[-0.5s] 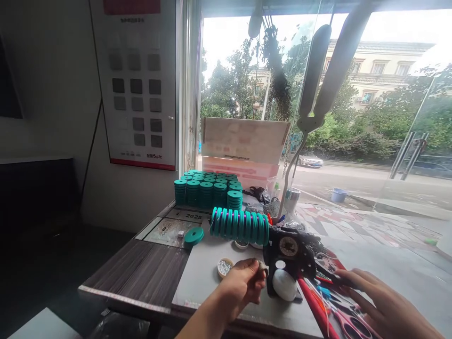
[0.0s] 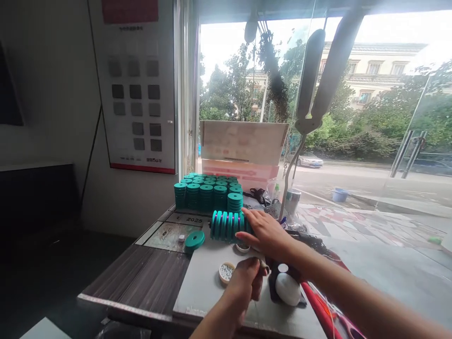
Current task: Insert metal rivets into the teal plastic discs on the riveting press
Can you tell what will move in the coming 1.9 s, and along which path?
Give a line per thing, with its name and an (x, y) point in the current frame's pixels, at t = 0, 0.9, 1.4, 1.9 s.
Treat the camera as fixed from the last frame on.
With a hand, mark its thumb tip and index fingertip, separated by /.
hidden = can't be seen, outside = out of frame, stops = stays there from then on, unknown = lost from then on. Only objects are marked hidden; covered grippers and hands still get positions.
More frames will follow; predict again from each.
left hand: (263, 255)/(264, 273) (250, 254)/(247, 260) (241, 230)/(240, 229) (246, 251)/(241, 246)
right hand: (234, 232)/(238, 209) (234, 232)/(240, 217) (235, 222)/(245, 225) (233, 224)/(241, 222)

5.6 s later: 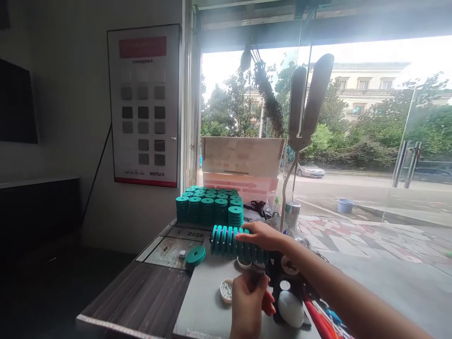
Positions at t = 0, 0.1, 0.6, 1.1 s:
left hand: (268, 271)/(268, 284) (272, 278)/(268, 294) (256, 241)/(260, 245) (254, 314)/(249, 302)
right hand: (235, 236)/(244, 239) (235, 235)/(245, 238) (237, 230)/(252, 237) (248, 213)/(241, 222)

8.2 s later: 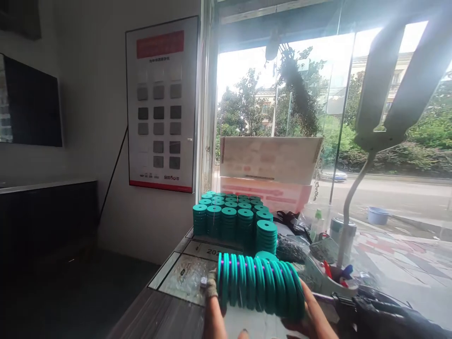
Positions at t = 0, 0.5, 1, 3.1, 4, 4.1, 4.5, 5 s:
row of teal plastic discs: hidden (222, 271) (209, 264) hidden hidden hidden hidden hidden

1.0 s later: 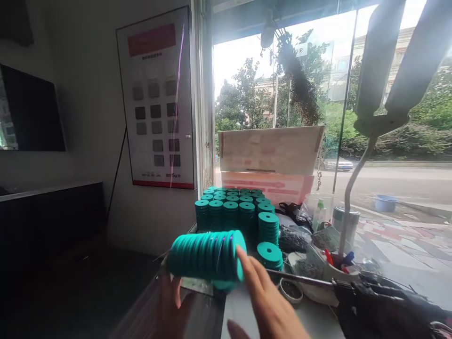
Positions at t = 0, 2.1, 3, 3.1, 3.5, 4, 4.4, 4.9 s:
left hand: (194, 277)/(168, 250) outside/(174, 327) outside/(174, 324) outside/(174, 323) outside/(173, 324) outside/(172, 327) outside/(171, 328) outside/(174, 329)
right hand: (236, 316)/(234, 249) outside (180, 334)/outside (181, 334)/outside (182, 334)/(187, 337) outside stops

